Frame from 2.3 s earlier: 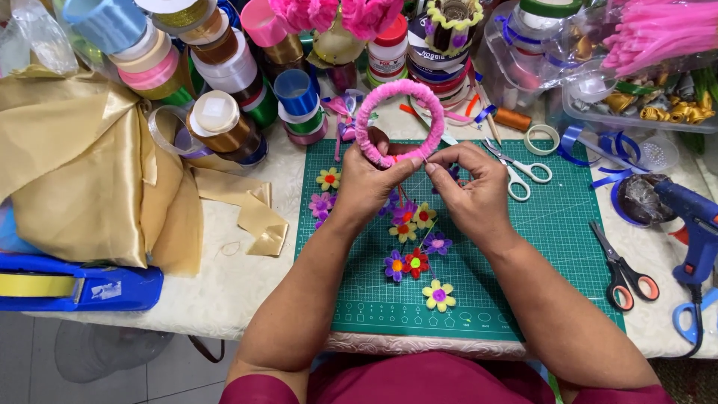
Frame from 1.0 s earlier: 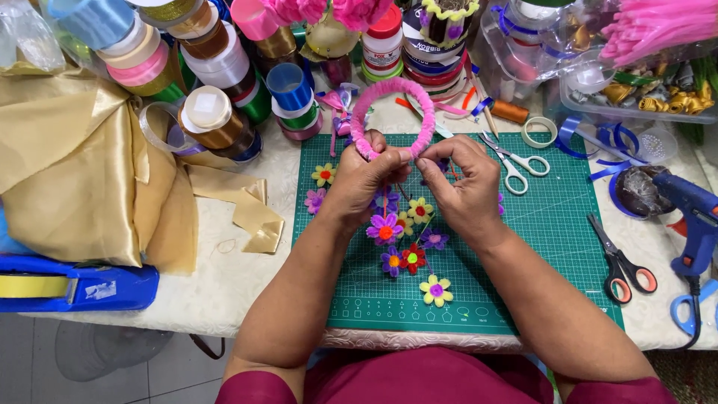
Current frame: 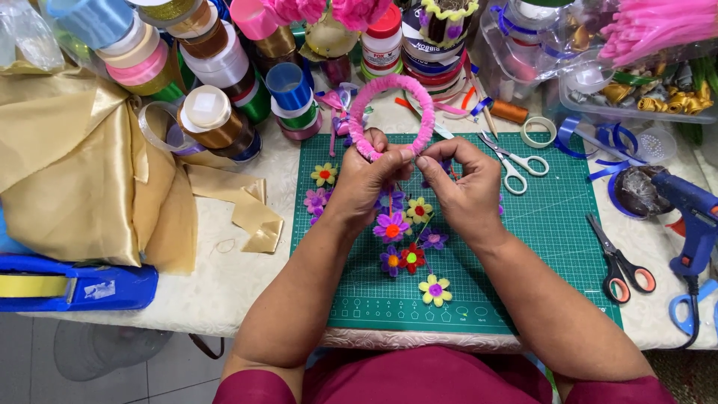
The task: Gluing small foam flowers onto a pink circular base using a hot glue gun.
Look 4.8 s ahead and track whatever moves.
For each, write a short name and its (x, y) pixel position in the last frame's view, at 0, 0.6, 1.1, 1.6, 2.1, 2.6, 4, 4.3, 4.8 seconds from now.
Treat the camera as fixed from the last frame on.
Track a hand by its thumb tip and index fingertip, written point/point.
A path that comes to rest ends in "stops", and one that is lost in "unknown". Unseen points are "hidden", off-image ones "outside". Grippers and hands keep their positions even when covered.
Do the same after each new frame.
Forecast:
pink fuzzy ring with flower stems: (390, 118) (390, 115) (393, 115) (404, 130) (377, 117) (365, 110) (420, 126) (428, 125) (391, 94)
left hand: (409, 153)/(382, 147) (411, 153)/(381, 147) (417, 156)/(383, 150) (427, 162)/(389, 160) (407, 144)/(369, 144) (395, 139)/(361, 141) (408, 145)/(411, 133) (406, 154)/(404, 135) (397, 136)/(387, 125)
right hand: (420, 156)/(422, 160) (419, 160)/(420, 162) (423, 156)/(426, 162) (427, 158)/(425, 165) (403, 165)/(404, 159) (406, 165)/(409, 157) (448, 140)/(443, 136) (455, 133)/(451, 131) (426, 151)/(425, 146)

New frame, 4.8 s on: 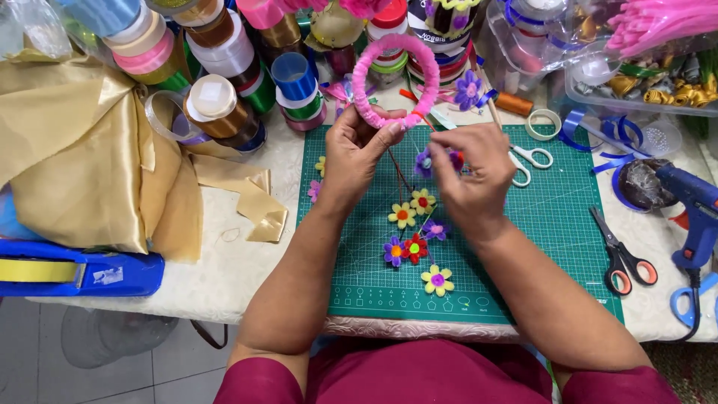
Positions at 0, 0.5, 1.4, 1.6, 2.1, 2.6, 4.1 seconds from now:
pink fuzzy ring with flower stems: (396, 83) (416, 91) (436, 105) (439, 106) (449, 120) (443, 116) (425, 97)
left hand: (401, 125)/(391, 115) (421, 134)/(408, 125) (421, 136)/(411, 127) (423, 138)/(414, 126) (428, 145)/(421, 132) (424, 141)/(415, 125) (417, 134)/(407, 113)

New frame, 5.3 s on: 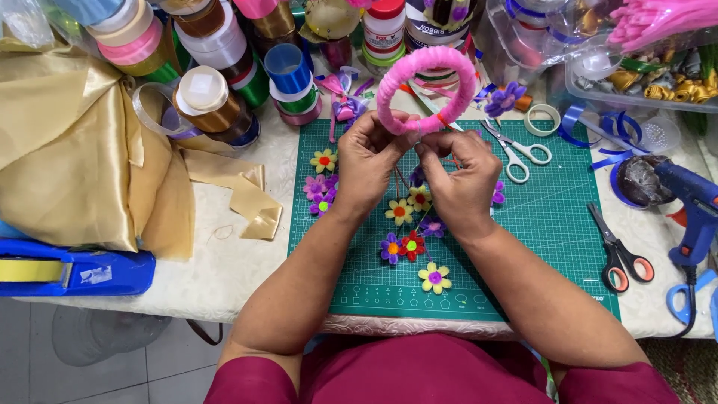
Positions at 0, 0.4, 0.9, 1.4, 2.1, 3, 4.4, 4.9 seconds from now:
pink fuzzy ring with flower stems: (425, 91) (425, 92) (429, 95) (428, 92) (403, 94) (408, 92) stops
left hand: (423, 132)/(411, 116) (424, 136)/(412, 121) (429, 140)/(416, 133) (424, 134)/(413, 129) (412, 134)/(397, 125) (419, 135)/(403, 125) (414, 129)/(396, 118) (408, 133)/(389, 121)
right hand: (422, 142)/(423, 143) (418, 144)/(425, 137) (425, 137)/(427, 135) (423, 136)/(426, 137) (420, 143)/(417, 142) (420, 145)/(418, 146) (410, 147)/(410, 152) (406, 154)/(406, 156)

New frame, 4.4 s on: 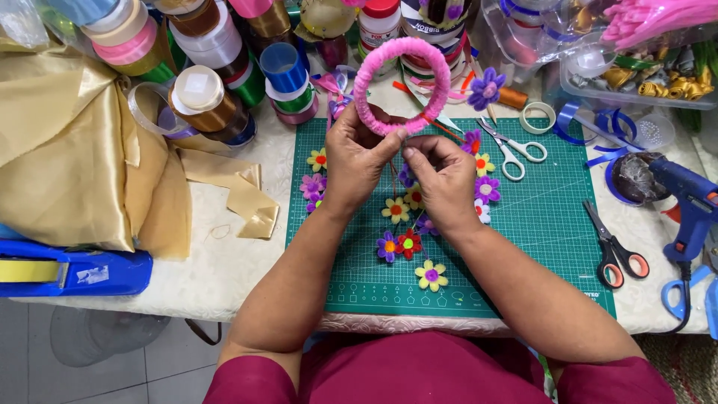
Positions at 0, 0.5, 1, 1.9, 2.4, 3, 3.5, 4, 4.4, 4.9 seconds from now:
pink fuzzy ring with flower stems: (402, 88) (400, 86) (371, 73) (421, 95) (422, 92) (431, 88) (443, 78) (453, 71) stops
left hand: (408, 127)/(390, 115) (402, 131)/(383, 119) (371, 117)/(351, 81) (381, 125)/(377, 81) (391, 136)/(376, 88) (377, 119)/(377, 90) (396, 147)/(379, 93) (397, 141)/(385, 106) (398, 142)/(394, 127) (394, 140)/(389, 126)
right hand: (405, 145)/(404, 150) (400, 152)/(400, 153) (397, 158)/(388, 140) (447, 118)/(445, 116) (446, 115)/(445, 115) (449, 110)/(449, 107) (460, 105)/(460, 100) (471, 99)/(472, 97) stops

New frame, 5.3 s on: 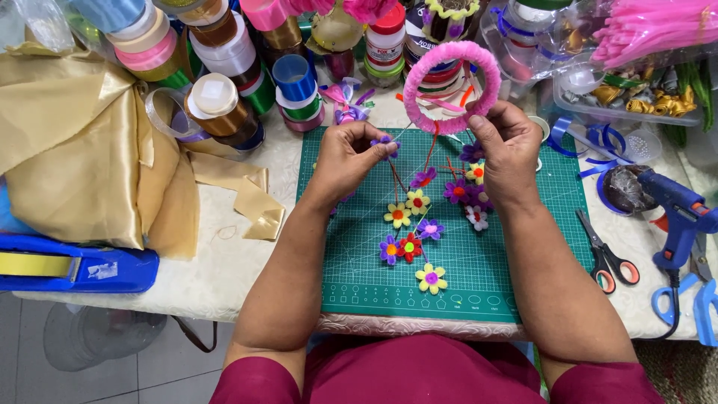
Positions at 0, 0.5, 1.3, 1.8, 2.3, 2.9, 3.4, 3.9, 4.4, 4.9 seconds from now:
pink fuzzy ring with flower stems: (451, 88) (437, 97) (420, 107) (426, 111) (434, 117) (431, 125) (414, 113) (386, 159) (407, 175) (410, 178)
left hand: (398, 145)/(394, 137) (406, 153)/(389, 98) (410, 146)/(403, 123) (412, 143)/(403, 123) (413, 144)/(409, 131) (408, 141)/(404, 122) (390, 132)/(381, 126) (403, 131)/(404, 124) (421, 142)/(417, 130) (414, 141)/(413, 132)
right hand: (466, 115)/(468, 109) (452, 124)/(455, 116) (438, 138)/(439, 133) (435, 153)/(413, 143) (437, 149)/(417, 135) (445, 141)/(481, 95) (426, 124)/(441, 114) (407, 170)/(414, 153) (427, 143)/(426, 133) (424, 138)/(422, 135)

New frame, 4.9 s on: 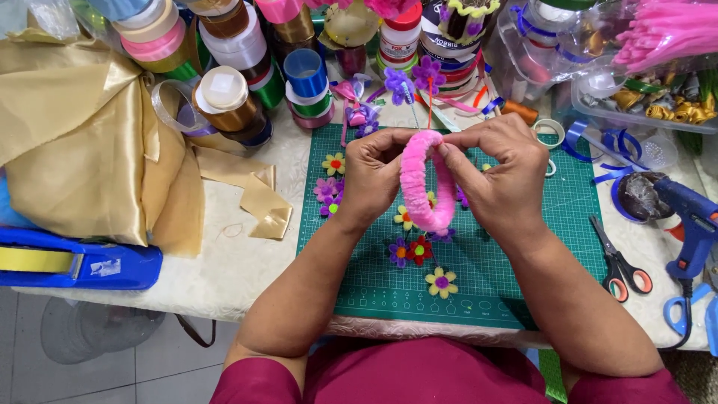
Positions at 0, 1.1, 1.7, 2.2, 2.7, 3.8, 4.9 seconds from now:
pink fuzzy ring with flower stems: (427, 181) (417, 176) (419, 177) (418, 187) (389, 164) (463, 148) (447, 142)
left hand: (433, 143)/(431, 134) (431, 139)/(436, 137) (435, 141)/(438, 141) (444, 153)/(441, 149) (432, 149)/(436, 140) (418, 137)/(428, 134) (439, 147)/(448, 148)
right hand: (443, 140)/(442, 136) (441, 146)/(441, 146) (444, 148)/(443, 146) (445, 153)/(448, 156) (437, 148)/(430, 140) (490, 130)/(489, 130) (467, 132)/(466, 133)

